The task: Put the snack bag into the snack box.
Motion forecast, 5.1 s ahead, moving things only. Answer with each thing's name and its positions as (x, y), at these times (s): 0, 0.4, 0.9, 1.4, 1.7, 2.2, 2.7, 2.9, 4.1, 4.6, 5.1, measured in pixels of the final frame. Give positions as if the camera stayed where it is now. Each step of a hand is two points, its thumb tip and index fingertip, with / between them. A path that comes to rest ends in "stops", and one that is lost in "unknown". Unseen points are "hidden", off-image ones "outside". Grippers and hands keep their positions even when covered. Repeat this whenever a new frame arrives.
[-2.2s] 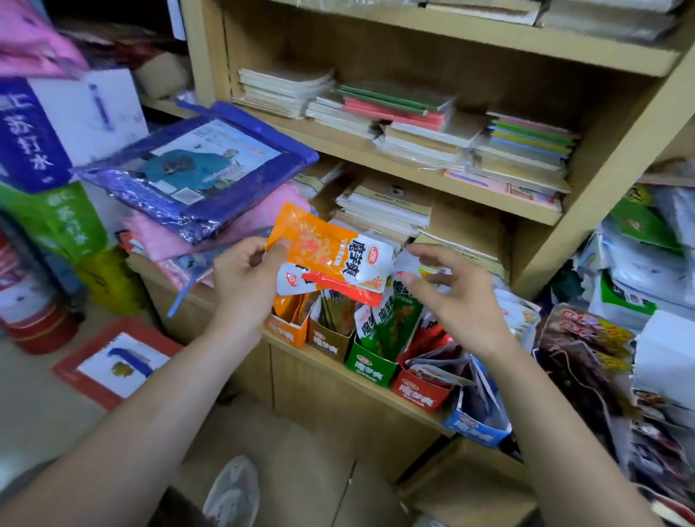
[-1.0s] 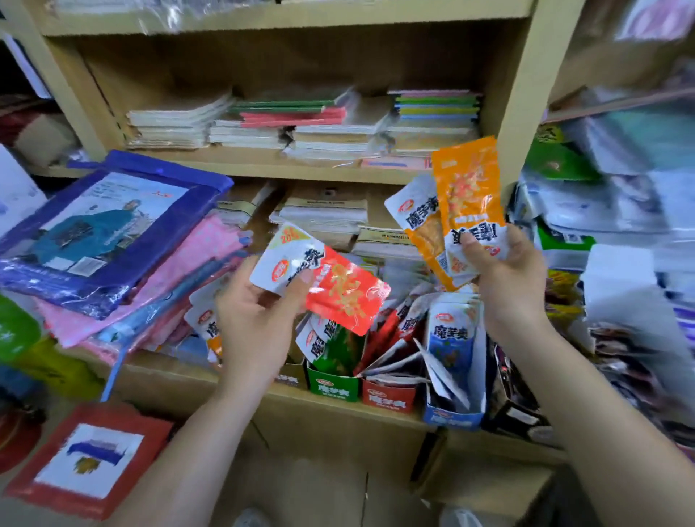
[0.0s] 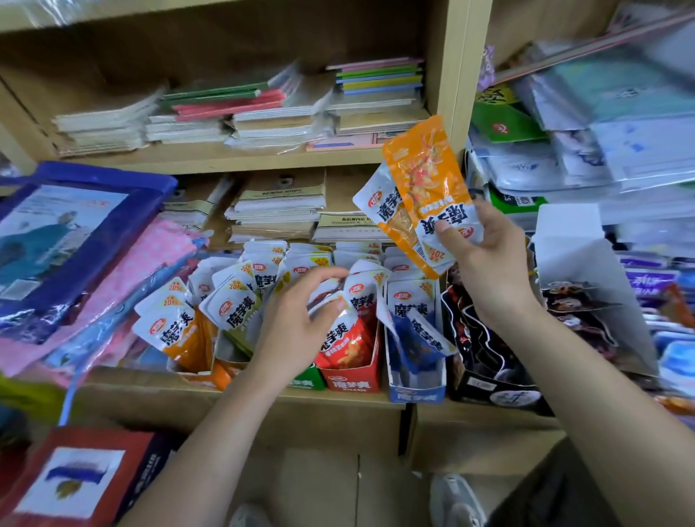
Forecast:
red snack bag: (343, 335) hidden hidden hidden hidden hidden hidden hidden (258, 353) stops
orange snack bags: (424, 198) (424, 197) (410, 202) (402, 206) (404, 209) (404, 210) (378, 199) (338, 204) (119, 328) (181, 327) (196, 322)
left hand: (341, 297)/(347, 269) (397, 358)/(377, 295) (384, 344)/(362, 337) (380, 341)/(358, 304) (380, 325)/(355, 282) (380, 330)/(364, 316) (290, 297)/(285, 273) (212, 294)/(205, 276) (106, 308)/(78, 330) (173, 318)/(154, 306) (205, 302)/(165, 289)
right hand: (437, 214)/(438, 209) (439, 222)/(439, 214) (430, 227)/(427, 219) (424, 229)/(422, 223) (425, 231)/(422, 225) (421, 233)/(419, 228) (392, 223)/(398, 219) (358, 229)/(357, 217) (196, 336)/(170, 283) (208, 310)/(227, 315) (224, 291)/(222, 263)

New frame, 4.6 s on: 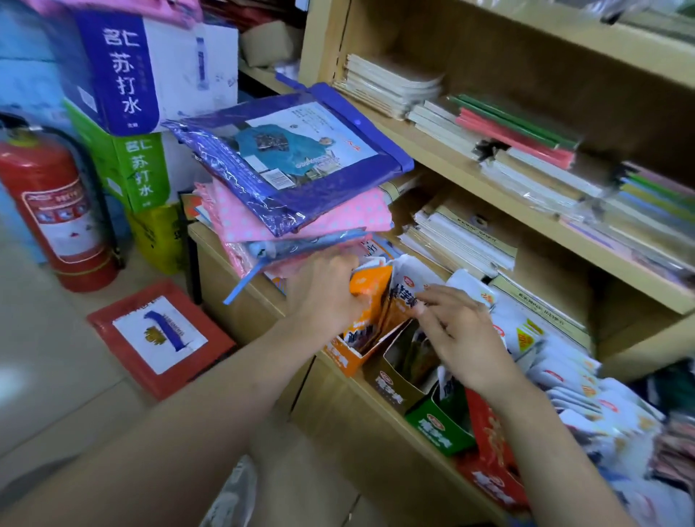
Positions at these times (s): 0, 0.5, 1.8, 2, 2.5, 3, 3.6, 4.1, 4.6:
red snack bag: (489, 429) (489, 429) (489, 429) (489, 429) (489, 429) (489, 429) (489, 429) (491, 425) (504, 431)
orange snack bags: (367, 299) (377, 301) (371, 303) (371, 302) (364, 281) (375, 259) (363, 294) (359, 299) (352, 297)
green snack bags: hidden hidden hidden hidden hidden hidden hidden (448, 391) (473, 371)
left hand: (369, 288)/(357, 265) (398, 292)/(370, 255) (362, 287)/(354, 260) (362, 284)/(357, 258) (350, 264)/(345, 243) (361, 240)/(353, 221) (374, 261)/(368, 246) (382, 327)/(355, 266) (467, 364)/(477, 299)
right hand: (414, 308)/(408, 318) (415, 294)/(419, 265) (407, 267)/(424, 272) (436, 236)/(429, 240) (418, 298)/(404, 308) (424, 313)/(412, 320) (427, 290)/(422, 261) (460, 371)/(455, 353) (462, 369)/(481, 307)

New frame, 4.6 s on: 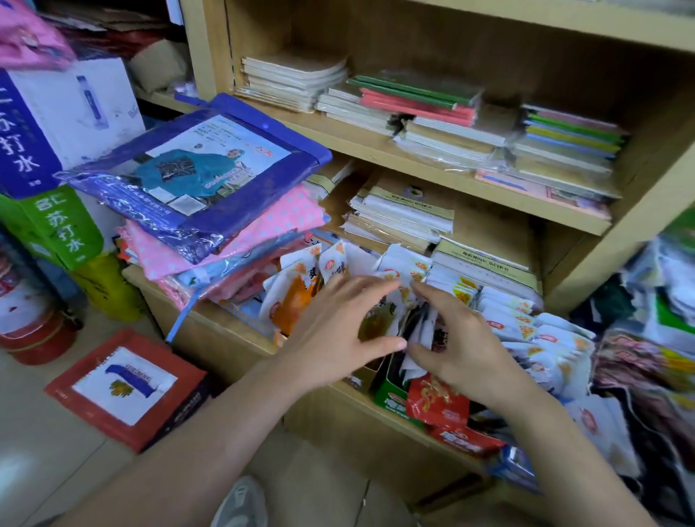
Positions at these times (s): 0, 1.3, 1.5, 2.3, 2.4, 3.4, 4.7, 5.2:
red snack bag: (437, 393) (446, 403) (449, 400) (465, 397) (470, 395) (437, 326) (499, 389) (501, 395)
red snack bag: hidden hidden hidden hidden hidden hidden (619, 371) (544, 382)
olive-yellow snack bags: (380, 317) (371, 331) (374, 322) hidden hidden (379, 327) stops
green snack bags: (413, 342) (428, 351) (425, 347) (429, 345) (435, 354) (491, 359) stops
left hand: (405, 338)/(403, 274) (373, 298)/(378, 298) (370, 287)/(379, 275) (417, 318)/(432, 291) (418, 330)/(433, 308) (406, 320)/(407, 327) (473, 362)/(468, 353) (460, 363)/(459, 356)
right hand: (405, 342)/(411, 279) (429, 353)/(434, 317) (429, 351)/(439, 301) (481, 371)/(446, 331) (490, 360)/(456, 316) (488, 369)/(480, 333) (637, 354)/(666, 350) (560, 368)/(563, 368)

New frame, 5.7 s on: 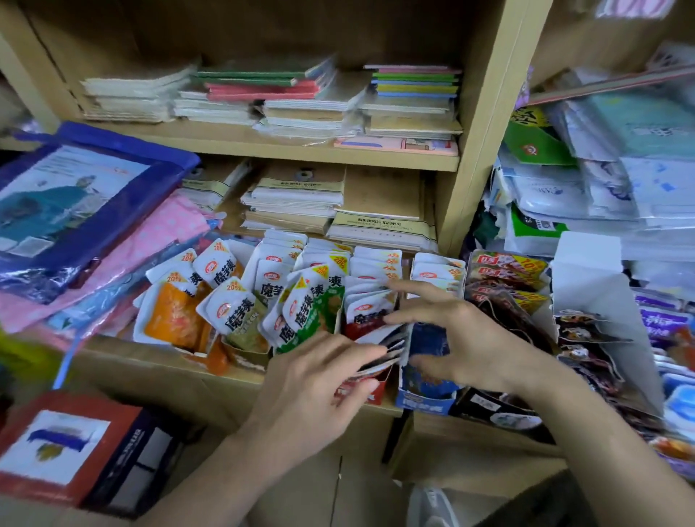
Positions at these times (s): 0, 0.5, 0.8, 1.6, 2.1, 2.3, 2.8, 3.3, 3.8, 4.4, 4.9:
olive-yellow snack bags: (237, 317) (237, 317) (237, 317) (237, 317) (237, 317) (237, 317) (237, 329) (223, 336) (247, 333) (238, 324) (237, 299)
green snack bags: (302, 312) (302, 312) (302, 312) (302, 312) (302, 312) (302, 312) (295, 324) (283, 324) (293, 330) (301, 328) (307, 326)
left hand: (372, 374)/(376, 348) (376, 366)/(366, 345) (373, 362)/(358, 342) (382, 365)/(368, 320) (380, 371)/(350, 306) (303, 324)/(276, 280) (257, 327)/(265, 301) (255, 336)/(262, 324) (280, 285)/(277, 245) (243, 322)/(247, 316) (226, 290)/(223, 268)
right hand: (409, 360)/(382, 317) (403, 318)/(390, 302) (390, 330)/(377, 317) (391, 323)/(387, 325) (369, 300)/(371, 298) (329, 319)/(321, 284) (300, 344)/(321, 316) (296, 328)/(305, 294) (301, 347)/(325, 331) (300, 334)/(309, 317) (302, 327)/(302, 296)

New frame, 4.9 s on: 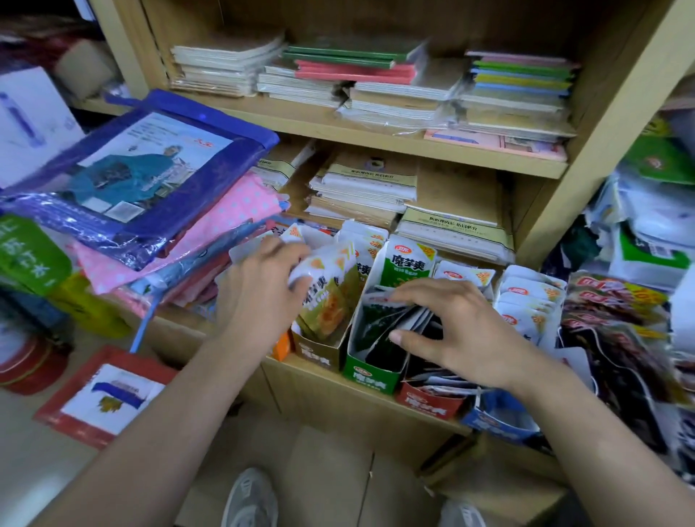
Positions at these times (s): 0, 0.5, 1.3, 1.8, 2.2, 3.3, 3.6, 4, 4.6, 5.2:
green snack bags: (389, 328) (381, 336) (378, 319) stops
blue snack bags: (536, 394) (536, 394) (541, 385) (588, 355) (509, 413) (517, 412) (520, 409) (527, 405) (526, 413) (527, 413)
left hand: (306, 278)/(305, 256) (380, 322)/(382, 300) (474, 342)/(507, 311) (455, 330)/(468, 299) (486, 325)/(486, 309) (495, 415)/(503, 413) (504, 416)/(500, 410) (513, 406)/(498, 403) (508, 416)/(497, 407) (501, 419)/(497, 411)
right hand: (393, 331)/(386, 297) (481, 283)/(475, 285) (588, 389)/(589, 335) (635, 346)/(644, 310) (515, 460)/(521, 440) (546, 396)/(531, 380) (558, 374)/(540, 342) (560, 350)/(546, 329) (538, 358)/(533, 350) (532, 349)/(530, 350)

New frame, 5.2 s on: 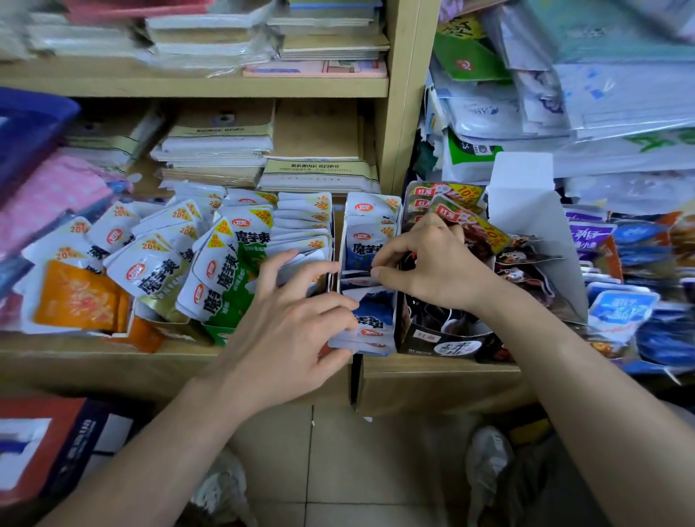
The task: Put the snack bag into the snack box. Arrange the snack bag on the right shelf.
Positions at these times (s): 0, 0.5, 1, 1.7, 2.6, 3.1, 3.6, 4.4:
blue snack bags: (367, 326) (365, 324) (359, 310) (359, 293) (343, 321) (347, 314) (350, 308) hidden
left hand: (346, 339)/(347, 333) (350, 344)/(344, 334) (344, 313)/(334, 272) (294, 335)/(309, 315) (301, 340)/(296, 318) (304, 321)/(295, 291) (275, 293)/(285, 260) (455, 284)/(471, 242)
right hand: (373, 267)/(374, 268) (383, 245)/(384, 260) (363, 261)/(355, 231) (367, 276)/(347, 236) (318, 291)/(322, 270) (314, 290)/(305, 274) (351, 281)/(340, 260) (477, 314)/(464, 270)

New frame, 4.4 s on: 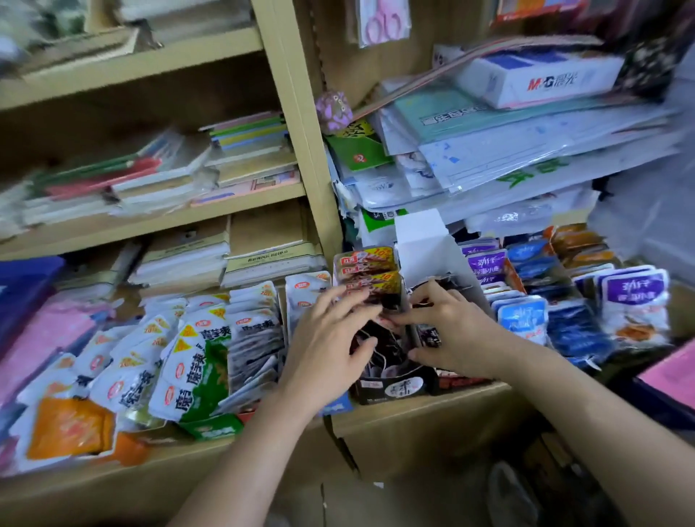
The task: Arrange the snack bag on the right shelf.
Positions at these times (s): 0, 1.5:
left hand: (377, 332)/(382, 295) (428, 323)/(422, 285)
right hand: (405, 352)/(388, 317) (475, 284)/(473, 277)

